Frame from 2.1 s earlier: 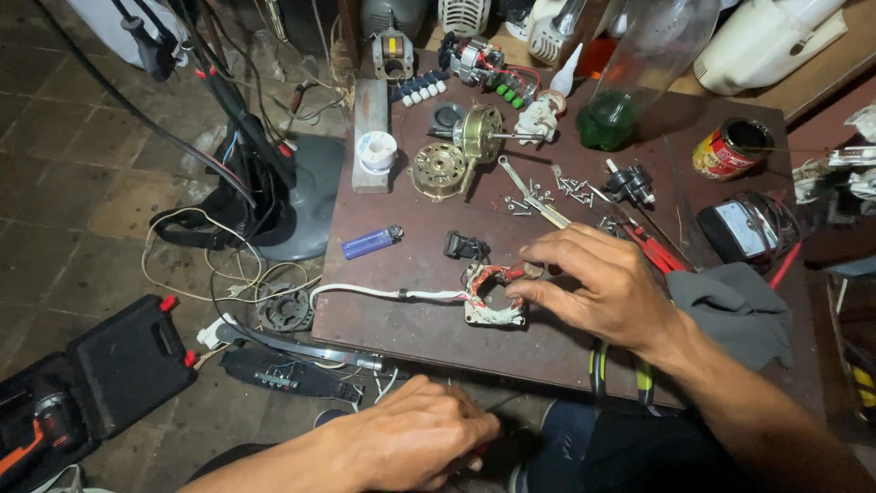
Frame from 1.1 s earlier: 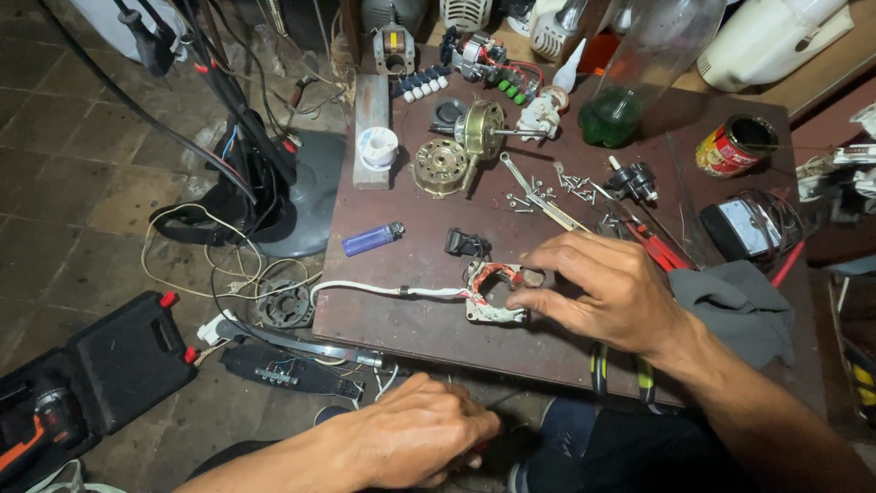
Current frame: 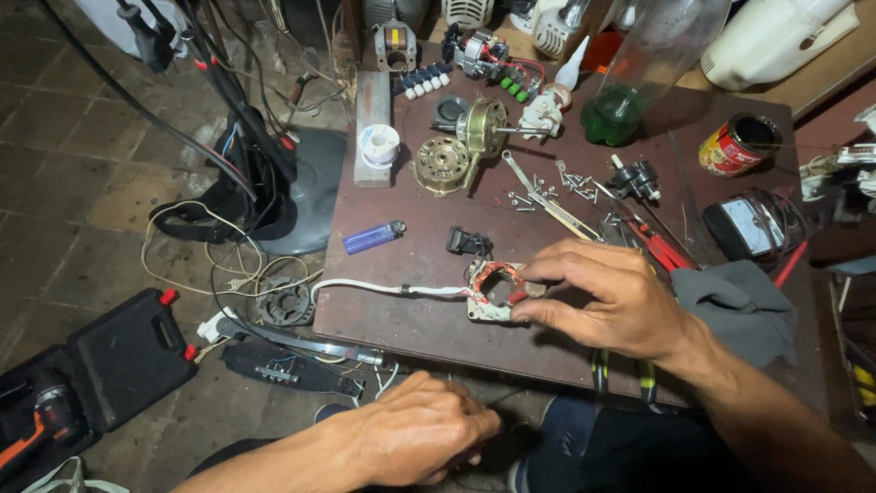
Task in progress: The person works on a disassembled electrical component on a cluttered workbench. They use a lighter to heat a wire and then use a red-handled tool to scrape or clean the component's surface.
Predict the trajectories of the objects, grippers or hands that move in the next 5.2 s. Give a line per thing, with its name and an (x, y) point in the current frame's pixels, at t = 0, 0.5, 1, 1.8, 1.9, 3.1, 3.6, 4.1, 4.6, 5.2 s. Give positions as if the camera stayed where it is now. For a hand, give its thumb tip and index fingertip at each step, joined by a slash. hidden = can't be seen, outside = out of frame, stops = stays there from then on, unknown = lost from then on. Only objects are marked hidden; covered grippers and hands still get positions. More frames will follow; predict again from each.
short red-handled tool with brown end: (524, 293) (518, 291) (510, 281) (513, 265) stops
left hand: (453, 456)/(469, 443) (447, 454)/(469, 441) (449, 452)/(470, 441) (449, 449)/(469, 439) (450, 449)/(469, 438) (453, 448)/(467, 439) (440, 452)/(468, 439) (438, 452)/(468, 438) (441, 449)/(468, 439) (508, 450)/(501, 352)
right hand: (516, 324)/(522, 279) (515, 318)/(521, 274) (512, 300)/(512, 266) (516, 278)/(522, 250) (518, 277)/(524, 249) (514, 278)/(515, 260) (514, 277)/(511, 258) (509, 277)/(512, 246) (516, 288)/(527, 223) (514, 465)/(498, 403)

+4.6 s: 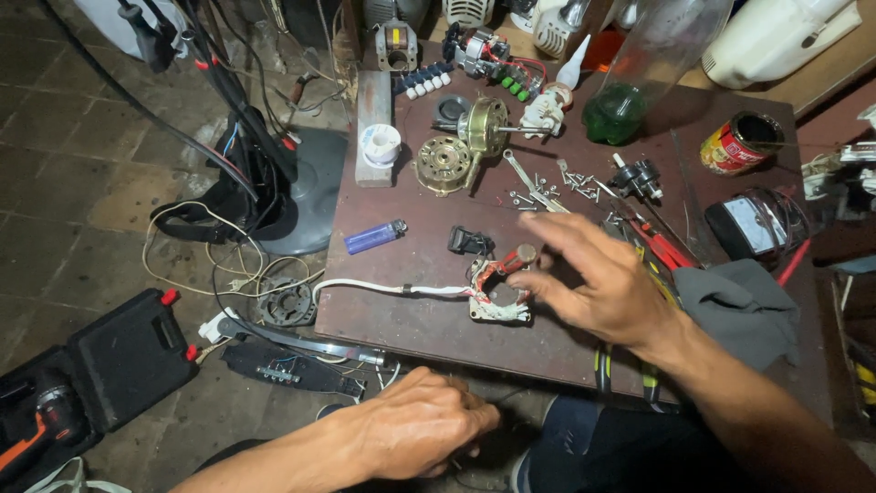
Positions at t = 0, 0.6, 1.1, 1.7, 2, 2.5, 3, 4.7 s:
long red screwdriver: hidden (501, 422) (558, 409) (720, 303) (669, 286) (630, 285) (673, 267) (672, 254)
grey cloth: (740, 310) (740, 310) (740, 310) (740, 310) (740, 310) (740, 310) (740, 310) (808, 377)
left hand: (443, 449)/(470, 439) (510, 450)/(503, 351) (499, 441)/(482, 371) (357, 331)/(344, 322) (339, 304)/(329, 299) (344, 300)/(334, 293) (333, 307)/(322, 304) (761, 425)/(783, 390)
right hand: (518, 287)/(528, 222) (516, 465)/(500, 402) (578, 400)/(567, 377) (804, 304)/(795, 295) (697, 320)/(710, 311) (667, 312)/(672, 284) (685, 305)/(707, 280) (810, 394)/(804, 376)

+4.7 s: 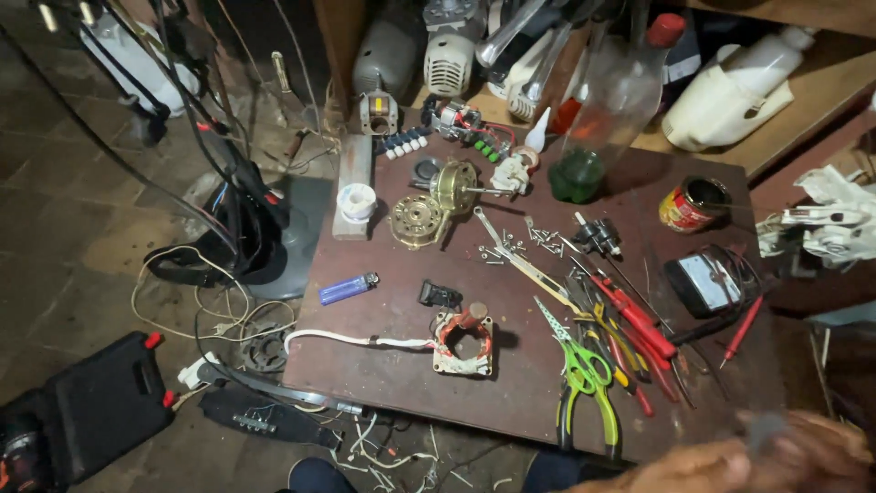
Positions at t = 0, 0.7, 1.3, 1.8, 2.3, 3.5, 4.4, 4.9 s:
short red-handled tool with brown end: (469, 318) (469, 318) (469, 318) (469, 318) (475, 314) (478, 319) (486, 328) (485, 337)
grey cloth: (766, 433) (741, 403) (662, 411) (661, 357) stops
left hand: (716, 484)/(739, 447) (715, 422)/(704, 416) outside outside outside outside outside outside
right hand: (772, 451)/(767, 432) (741, 383)/(758, 395) (649, 347)/(670, 311) (471, 335)/(466, 279) (474, 332)/(472, 288) (471, 343)/(468, 301) (469, 352)/(482, 308) (469, 366)/(474, 313)

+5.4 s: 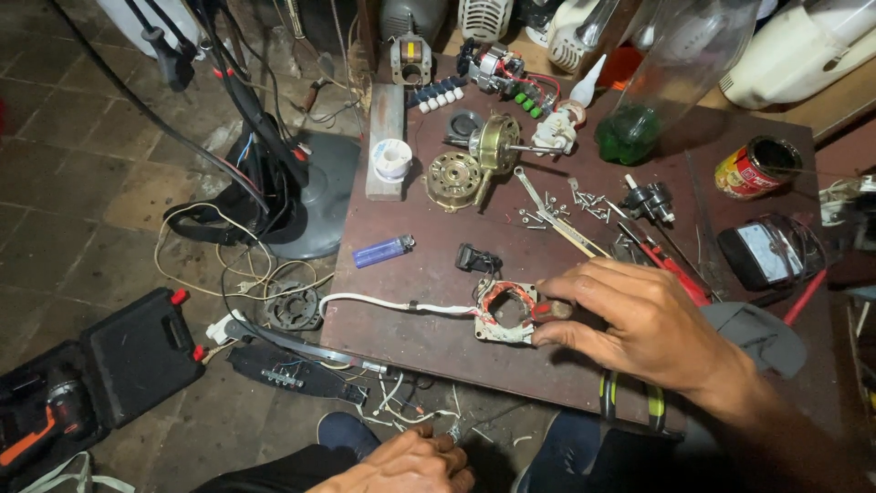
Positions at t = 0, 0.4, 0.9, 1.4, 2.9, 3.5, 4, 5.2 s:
short red-handled tool with brown end: (546, 311) (543, 316) (536, 315) (537, 300) (529, 308) (525, 318) (523, 324) (529, 306)
right hand: (537, 345)/(543, 289) (540, 345)/(545, 303) (539, 333)/(527, 300) (535, 326)/(535, 275) (523, 335)/(535, 289) (515, 343)/(530, 297) (512, 352)/(524, 306) (524, 326)/(539, 297)

